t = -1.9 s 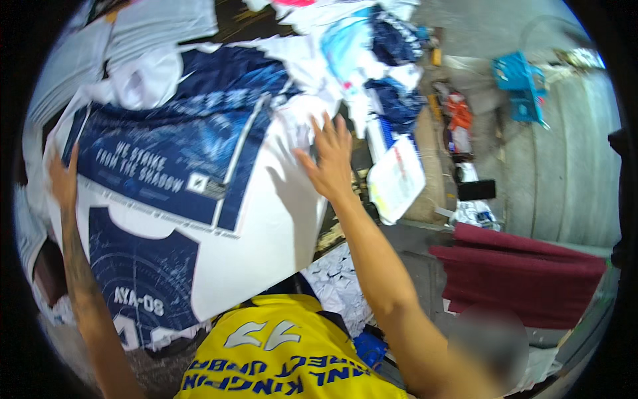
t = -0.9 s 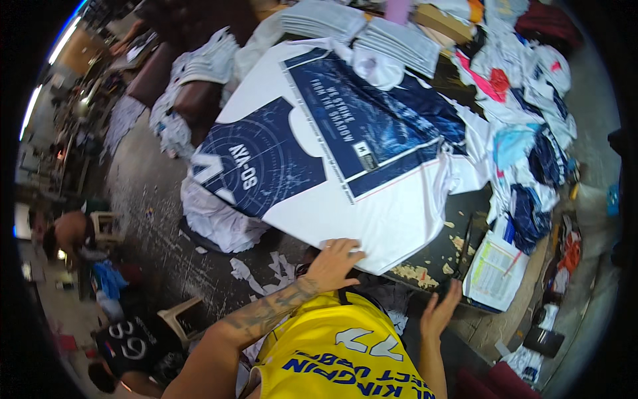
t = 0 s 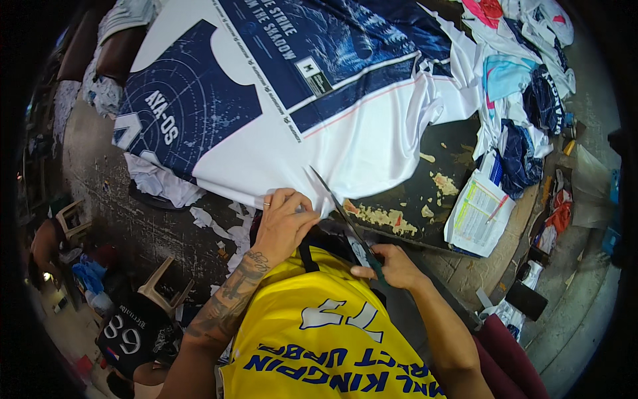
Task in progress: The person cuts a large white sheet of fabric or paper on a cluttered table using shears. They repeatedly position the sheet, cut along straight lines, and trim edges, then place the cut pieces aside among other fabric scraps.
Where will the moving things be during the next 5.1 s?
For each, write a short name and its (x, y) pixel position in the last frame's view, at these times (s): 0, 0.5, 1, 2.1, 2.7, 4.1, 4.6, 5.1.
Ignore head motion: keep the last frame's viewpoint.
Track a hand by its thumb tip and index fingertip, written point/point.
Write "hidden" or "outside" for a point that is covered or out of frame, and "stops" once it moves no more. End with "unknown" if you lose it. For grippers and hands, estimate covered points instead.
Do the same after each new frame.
large green-handled shears: (351, 227) (322, 185) (272, 103) (214, 11) outside (482, 222) stops
navy and white jersey panel printed AYA-OS 42: (184, 115) (185, 115) (186, 127) (201, 170) (189, 124) (195, 148) (237, 108) (271, 151)
navy and white jersey panel printed WE STRIKE FROM THE SHADOW: (344, 45) (337, 51) (336, 47) (328, 37) (328, 37) outside outside outside
left hand: (314, 222)/(314, 217) (313, 228)/(312, 220) (314, 235)/(315, 220) (318, 218)/(321, 229) (214, 94)/(207, 70) (167, 175)/(181, 156) (181, 43)/(168, 22) (197, 76)/(187, 52)
right hand: (349, 271)/(368, 265) (327, 249)/(353, 250) (287, 185)/(321, 194) (210, 66)/(248, 83) (192, 9)/(214, 20) (365, 44)/outside (384, 192)/(380, 188) (391, 155)/(417, 140)

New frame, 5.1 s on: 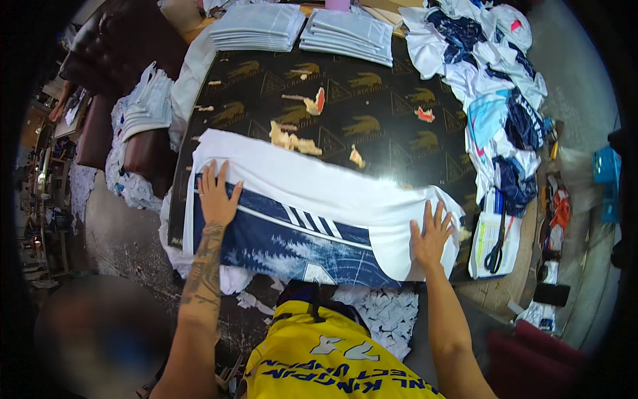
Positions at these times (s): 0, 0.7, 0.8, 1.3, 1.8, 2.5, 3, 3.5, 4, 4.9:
navy and white jersey panel printed AYA-OS 42: (314, 239) (328, 167) (327, 167) (322, 164) (309, 237) (327, 193) (328, 186) (329, 181) (330, 170) (320, 180)
left hand: (238, 184)/(223, 162) (245, 70)/(232, 51) (236, 100)/(226, 82) (240, 259)/(268, 250) (166, 314)/(149, 303) (208, 112)/(198, 113) (209, 98)/(200, 101) (224, 124)/(212, 104) (408, 150)/(412, 133) (233, 155)/(228, 143)
right hand: (412, 223)/(429, 203) (427, 100)/(438, 80) (434, 137)/(445, 119) (410, 267)/(413, 262) (464, 331)/(474, 321) (469, 149)/(469, 159) (449, 126)/(454, 137) (445, 210)/(449, 211) (431, 251)/(434, 261) (412, 172)/(405, 150)

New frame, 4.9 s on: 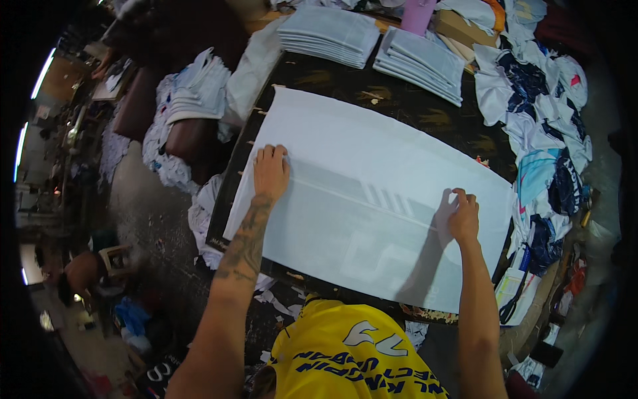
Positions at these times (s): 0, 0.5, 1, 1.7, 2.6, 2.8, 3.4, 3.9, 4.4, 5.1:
navy and white jersey panel printed WE STRIKE FROM THE SHADOW: (518, 85) (518, 85) (522, 79) hidden outside (295, 328) (345, 307) (359, 334) (387, 223) (348, 219)
left hand: (287, 164)/(283, 150) (283, 133)/(273, 108) (238, 196)/(218, 178) (504, 76)/(493, 22) (444, 367)/(453, 323) (109, 279)/(114, 242) (266, 301)/(270, 293) (186, 266)/(184, 261) (250, 96)/(242, 88) (252, 226)/(248, 217)
right hand: (457, 216)/(455, 193) (479, 209)/(486, 202) (532, 99)/(541, 95) unknown

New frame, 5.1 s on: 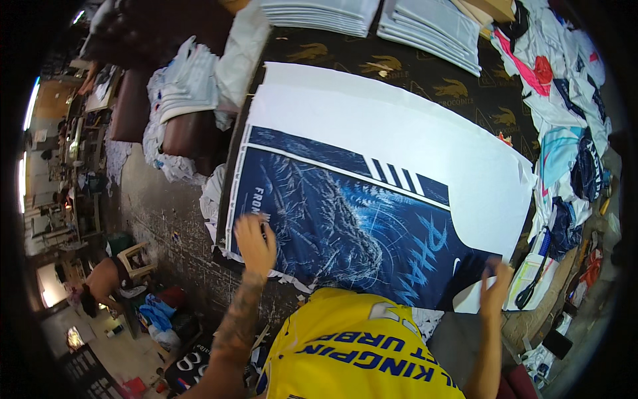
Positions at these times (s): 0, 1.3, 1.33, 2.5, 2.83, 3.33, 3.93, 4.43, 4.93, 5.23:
navy and white jersey panel printed WE STRIKE FROM THE SHADOW: (364, 204) (400, 245) (400, 242) (402, 197) (408, 194) (409, 188) (373, 179) (381, 182) (416, 197) (431, 205)
left hand: (262, 221)/(257, 212) (216, 210)/(218, 200) (221, 191)/(224, 184) (364, 143)/(360, 117) (440, 294)/(455, 283) (493, 240)/(504, 219) (228, 212)/(223, 213) (230, 215)/(222, 211) (469, 246)/(481, 232) (504, 204)/(507, 201)
right hand: (487, 272)/(491, 263) (489, 347)/(502, 336) (499, 339)/(509, 328) (504, 243)/(510, 242) (474, 293)/(477, 299) (472, 291)/(473, 296) (497, 285)/(501, 285) (506, 289)/(507, 293) (477, 293)/(482, 289) (480, 305)/(481, 308)

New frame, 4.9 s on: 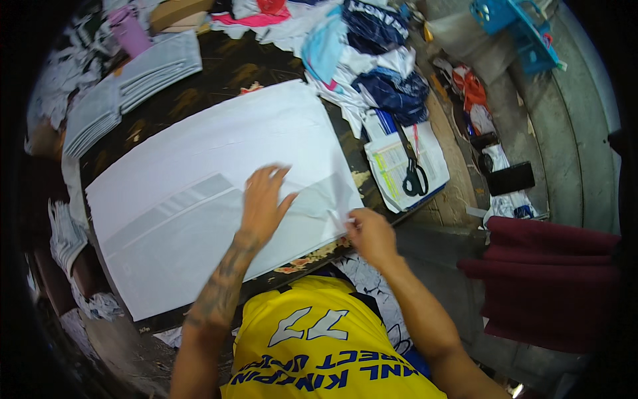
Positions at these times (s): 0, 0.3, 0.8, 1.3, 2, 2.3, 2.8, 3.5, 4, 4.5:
large green-handled shears: (412, 168) (412, 168) (412, 168) (412, 168) (412, 168) (412, 168) (412, 168) (413, 170) (415, 177) (351, 268)
navy and white jersey panel printed WE STRIKE FROM THE SHADOW: (224, 199) (241, 196) (227, 189) (226, 197) (202, 210) (200, 209) (198, 207) (224, 194) stops
left hand: (288, 198)/(286, 178) (305, 134)/(307, 129) (294, 249)/(286, 234) (225, 292)/(223, 284) (143, 319)/(142, 320) (148, 315)/(143, 315) (149, 312)/(141, 308) (201, 232)/(193, 207) (317, 233)/(314, 224) (317, 242)/(316, 239)
right hand: (349, 225)/(352, 218) (359, 233)/(364, 234) (344, 192)/(357, 201) (359, 219)/(368, 221) (321, 246)/(329, 247) (294, 263)/(304, 265) (282, 250)/(291, 251) (400, 193)/(415, 178) (410, 200)/(416, 200) (346, 305)/(352, 297)

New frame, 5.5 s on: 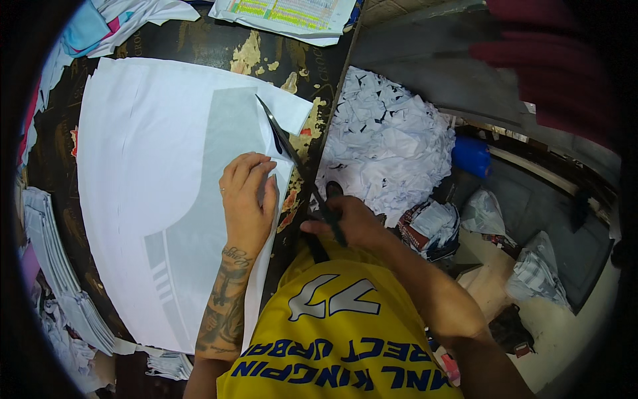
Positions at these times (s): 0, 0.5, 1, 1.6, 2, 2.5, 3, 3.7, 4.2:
large green-handled shears: (304, 178) (285, 170) (337, 102) (308, 94) (301, 85) (237, 38) (237, 40) (229, 69) (230, 66)
navy and white jersey panel printed WE STRIKE FROM THE SHADOW: (179, 195) (181, 195) (180, 209) (180, 209) (180, 209) (180, 209) (180, 209) (194, 204) (192, 204)
left hand: (267, 181)/(271, 168) (258, 184)/(269, 166) (311, 156)/(306, 136) (293, 158)/(274, 131) (294, 145)/(271, 122) (306, 100)/(266, 101) stops
right hand: (306, 230)/(326, 227) (282, 211)/(298, 215) (380, 136)/(388, 123) (356, 131)/(379, 107) (355, 112)/(381, 93) (286, 3)/outside (290, 1)/outside (273, 37)/(254, 8) (281, 37)/(262, 7)

